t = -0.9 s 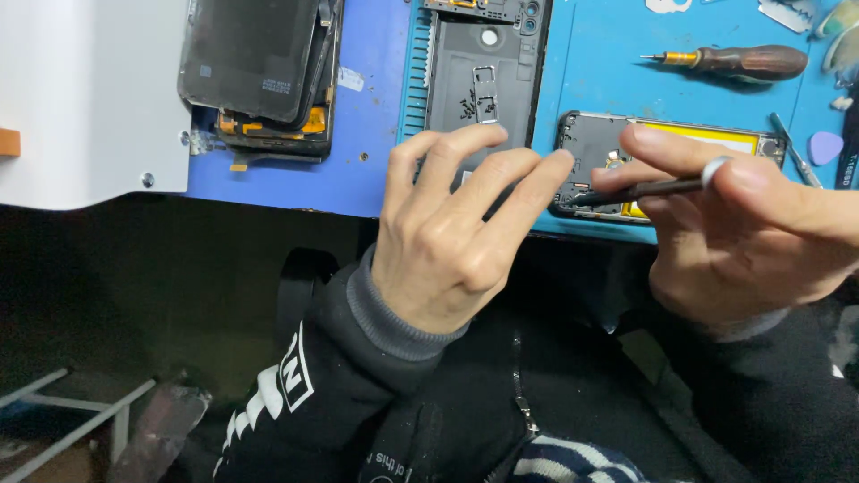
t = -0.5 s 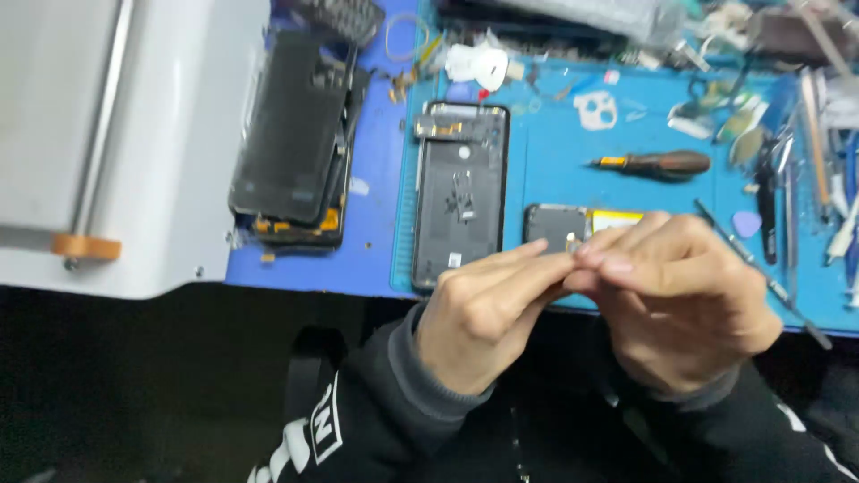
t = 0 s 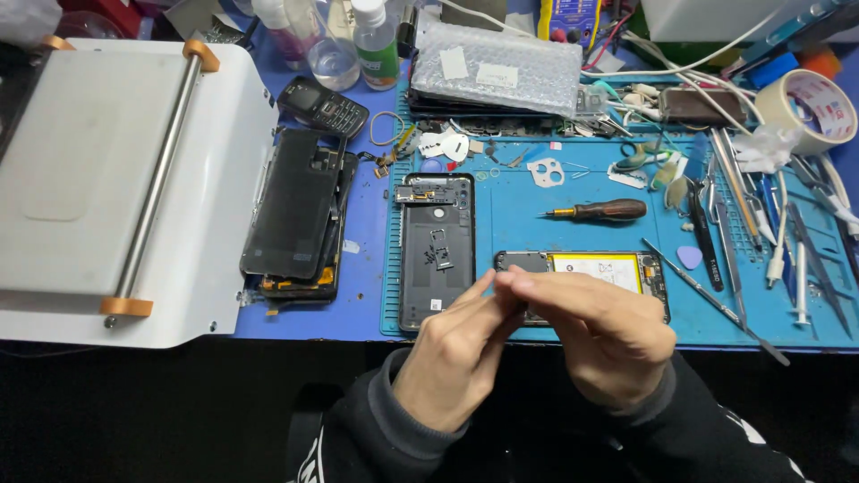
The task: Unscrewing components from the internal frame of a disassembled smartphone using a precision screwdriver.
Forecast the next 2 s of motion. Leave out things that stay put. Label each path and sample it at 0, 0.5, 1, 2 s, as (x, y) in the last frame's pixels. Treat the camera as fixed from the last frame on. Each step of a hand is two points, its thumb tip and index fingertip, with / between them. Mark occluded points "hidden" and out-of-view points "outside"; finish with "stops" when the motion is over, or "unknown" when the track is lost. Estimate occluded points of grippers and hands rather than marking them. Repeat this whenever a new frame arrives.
left hand: (514, 326)/(524, 291) (496, 326)/(506, 306) stops

